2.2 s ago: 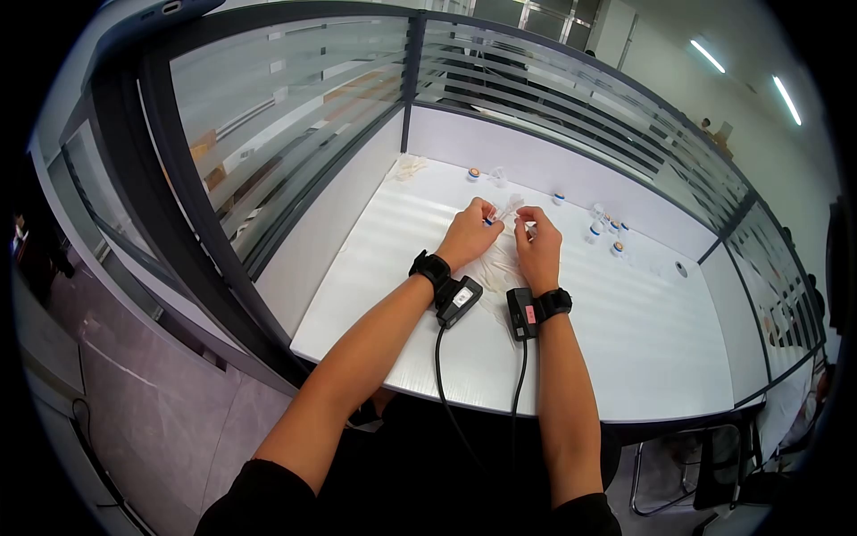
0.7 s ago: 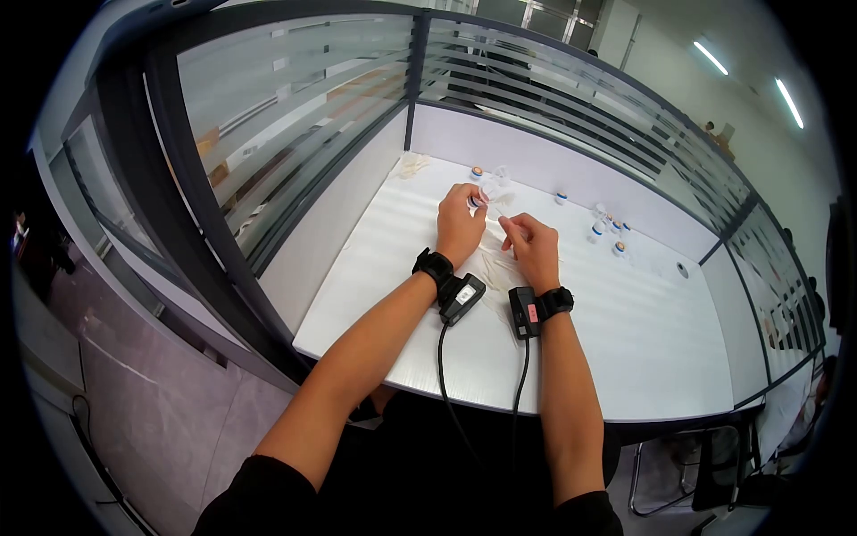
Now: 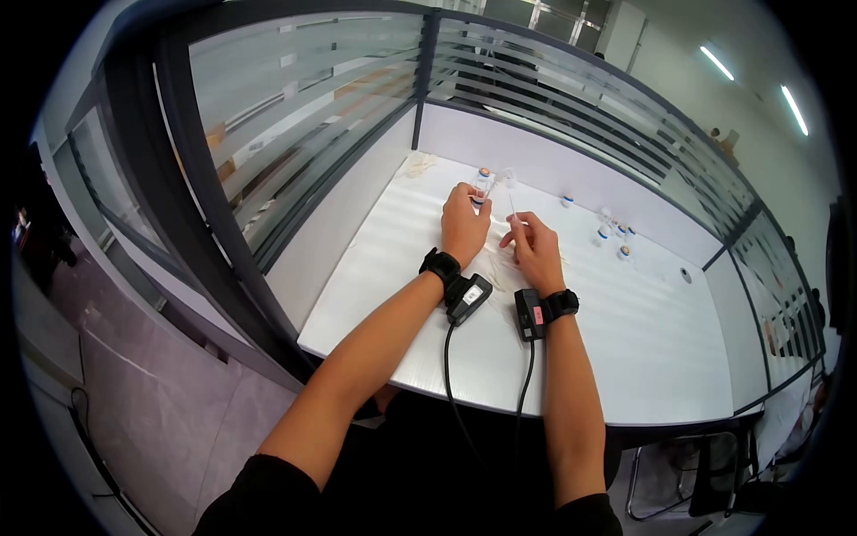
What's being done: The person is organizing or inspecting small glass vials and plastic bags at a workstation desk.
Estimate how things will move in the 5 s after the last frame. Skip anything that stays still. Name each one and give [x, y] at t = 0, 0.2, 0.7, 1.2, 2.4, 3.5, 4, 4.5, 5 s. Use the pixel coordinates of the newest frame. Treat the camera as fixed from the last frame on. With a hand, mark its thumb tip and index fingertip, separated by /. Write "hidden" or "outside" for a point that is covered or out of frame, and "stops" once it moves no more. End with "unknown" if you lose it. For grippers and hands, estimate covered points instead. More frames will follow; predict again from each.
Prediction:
left hand: [488, 200]/[477, 195] [489, 199]/[472, 190] [471, 205]/[466, 185] [471, 210]/[473, 189] [471, 213]/[478, 191] [476, 214]/[486, 194] stops
right hand: [513, 222]/[508, 225] [508, 224]/[507, 237] [510, 228]/[506, 243] [513, 232]/[518, 251] [511, 233]/[518, 252] [506, 226]/[504, 248] [506, 223]/[505, 246] [503, 225]/[502, 242] [511, 224]/[509, 238]

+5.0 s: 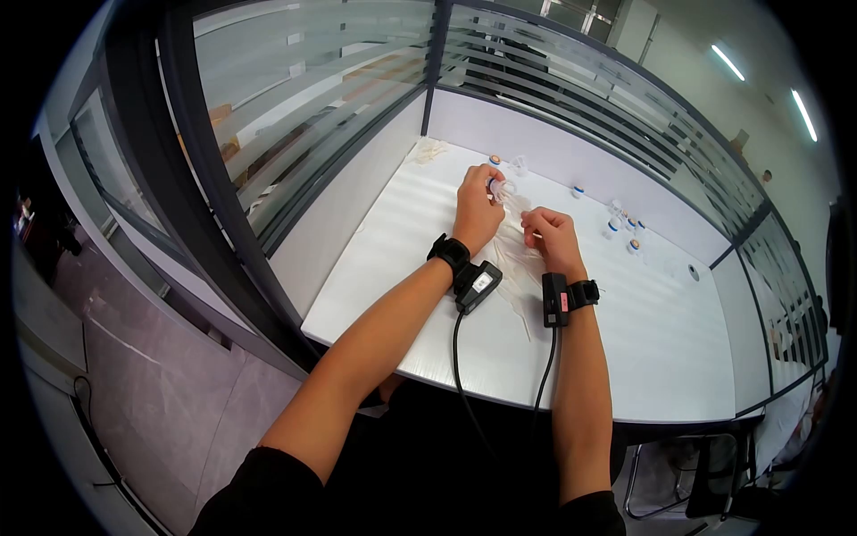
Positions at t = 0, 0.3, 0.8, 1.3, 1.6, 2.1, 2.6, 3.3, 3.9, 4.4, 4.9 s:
left hand: [492, 200]/[498, 181] [494, 199]/[498, 179] [493, 200]/[497, 180] [495, 198]/[498, 177] [495, 198]/[498, 176] [495, 198]/[499, 180] [501, 200]/[499, 179] [513, 188]/[496, 189] [511, 191]/[492, 180] [511, 193]/[493, 178] [513, 199]/[504, 190]
right hand: [524, 212]/[521, 226] [524, 211]/[520, 225] [521, 212]/[520, 227] [520, 211]/[516, 223] [522, 208]/[515, 221] [522, 212]/[515, 222] [530, 205]/[520, 214] [516, 226]/[529, 216] [530, 222]/[534, 219] [537, 215]/[538, 208] [536, 209]/[538, 206]

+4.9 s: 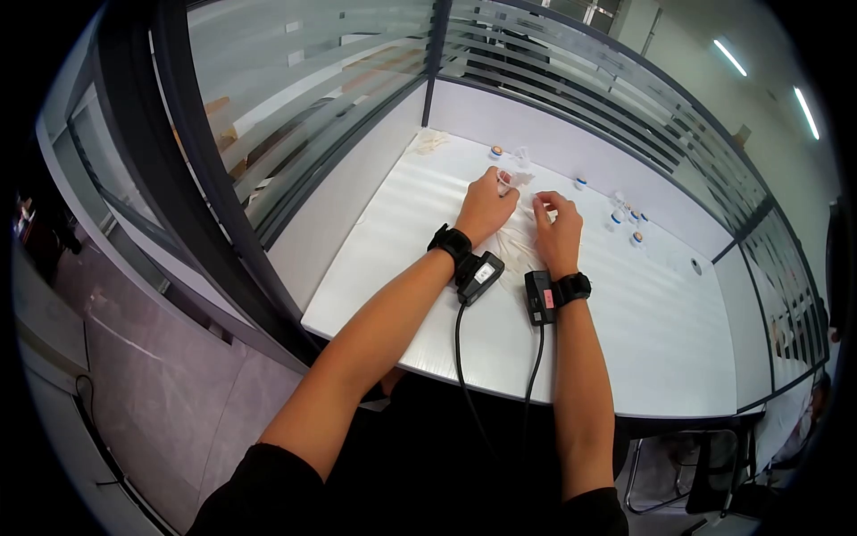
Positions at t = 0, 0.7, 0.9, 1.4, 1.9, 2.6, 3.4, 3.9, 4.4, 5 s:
white feather: [534, 200] [543, 186] [544, 185] [542, 188] [544, 192] [541, 191] [527, 194] stops
left hand: [514, 190]/[505, 181] [501, 197]/[509, 177] [495, 199]/[510, 177] [495, 202]/[513, 185] [511, 202]/[515, 186] stops
right hand: [538, 201]/[539, 197] [557, 185]/[552, 184] [558, 184]/[552, 182] [554, 186]/[547, 186] [555, 188]/[548, 187] [554, 191]/[551, 188] [537, 197]/[536, 192] stops

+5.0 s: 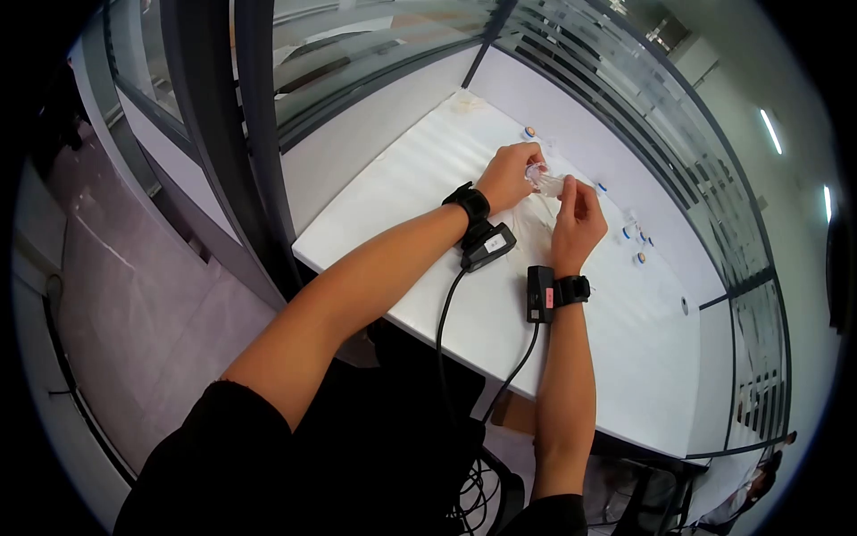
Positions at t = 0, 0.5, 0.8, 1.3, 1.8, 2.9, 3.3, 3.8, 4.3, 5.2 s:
white shuttlecock with blue band: [541, 180] [541, 180] [540, 180] [536, 178] [531, 177] [530, 176] [535, 175] [534, 158] [533, 150] [542, 168]
white feather: [557, 181] [555, 183] [553, 184] [547, 186] [543, 192] [543, 190] [551, 185] hidden hidden hidden
left hand: [534, 184]/[539, 169] [534, 184]/[538, 169] [532, 183]/[540, 170] [525, 175]/[537, 166] [523, 181]/[536, 171] [523, 178]/[535, 171] [534, 184]/[537, 170] [540, 169]/[523, 150] [538, 169]/[523, 158] [554, 183]/[537, 156]
right hand: [566, 181]/[564, 182] [564, 181]/[560, 191] [563, 183]/[559, 195] [556, 186]/[552, 201] [549, 191]/[546, 205] [549, 190]/[543, 200] [561, 185]/[551, 193] [544, 197]/[554, 195] [544, 204]/[546, 203] [558, 206]/[561, 204]

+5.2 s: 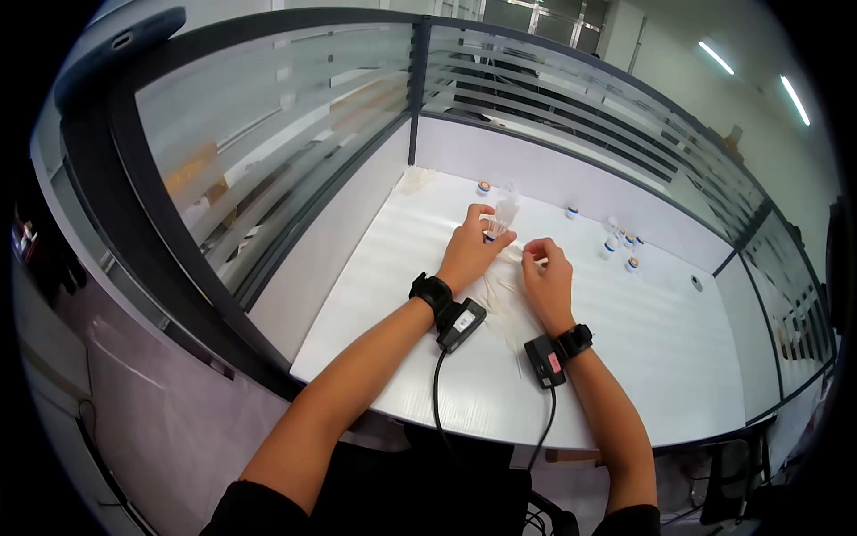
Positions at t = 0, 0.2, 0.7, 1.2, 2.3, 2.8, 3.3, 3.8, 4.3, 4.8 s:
white shuttlecock with blue band: [498, 224] [503, 231] [515, 245] [531, 239] [515, 251] [512, 246] hidden hidden hidden hidden
left hand: [514, 235]/[491, 214] [519, 245]/[502, 227] [508, 253]/[511, 237] [526, 255]/[527, 234] [509, 260]/[509, 242] [509, 256]/[503, 240] [517, 263]/[507, 248] [524, 249]/[521, 236] [518, 242]/[513, 223] [500, 259]/[491, 239]
right hand: [526, 255]/[529, 251] [521, 257]/[529, 237] [506, 256]/[523, 234] [530, 248]/[544, 230] [534, 249]/[534, 253] [564, 247]/[574, 232] [534, 345]/[523, 370] [550, 315]/[551, 376] [557, 320]/[550, 346] [558, 338]/[541, 349]

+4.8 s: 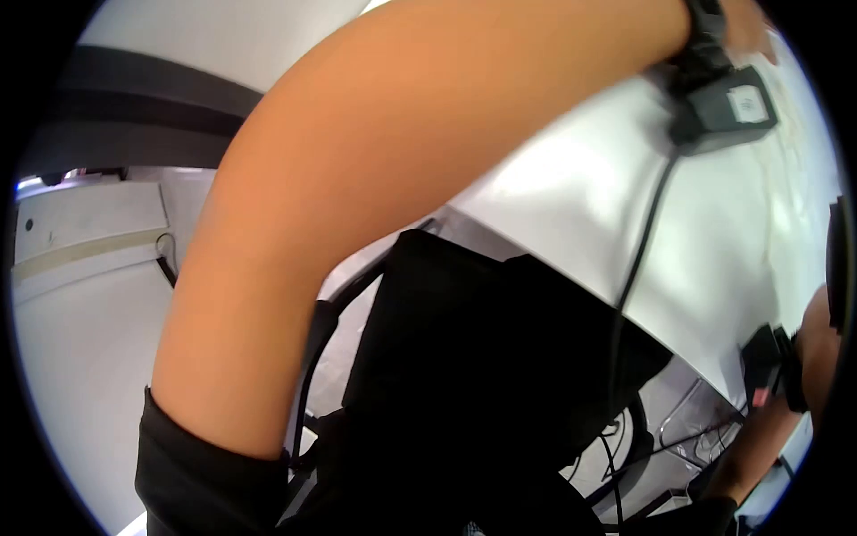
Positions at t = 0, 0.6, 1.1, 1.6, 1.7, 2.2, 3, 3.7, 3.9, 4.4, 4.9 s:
white shuttlecock with blue band: hidden hidden hidden hidden hidden [758, 43] [760, 62] [778, 83] stops
white feather: hidden hidden [776, 110] [776, 110] [778, 108] [795, 117] [804, 127] [802, 122] [797, 113] stops

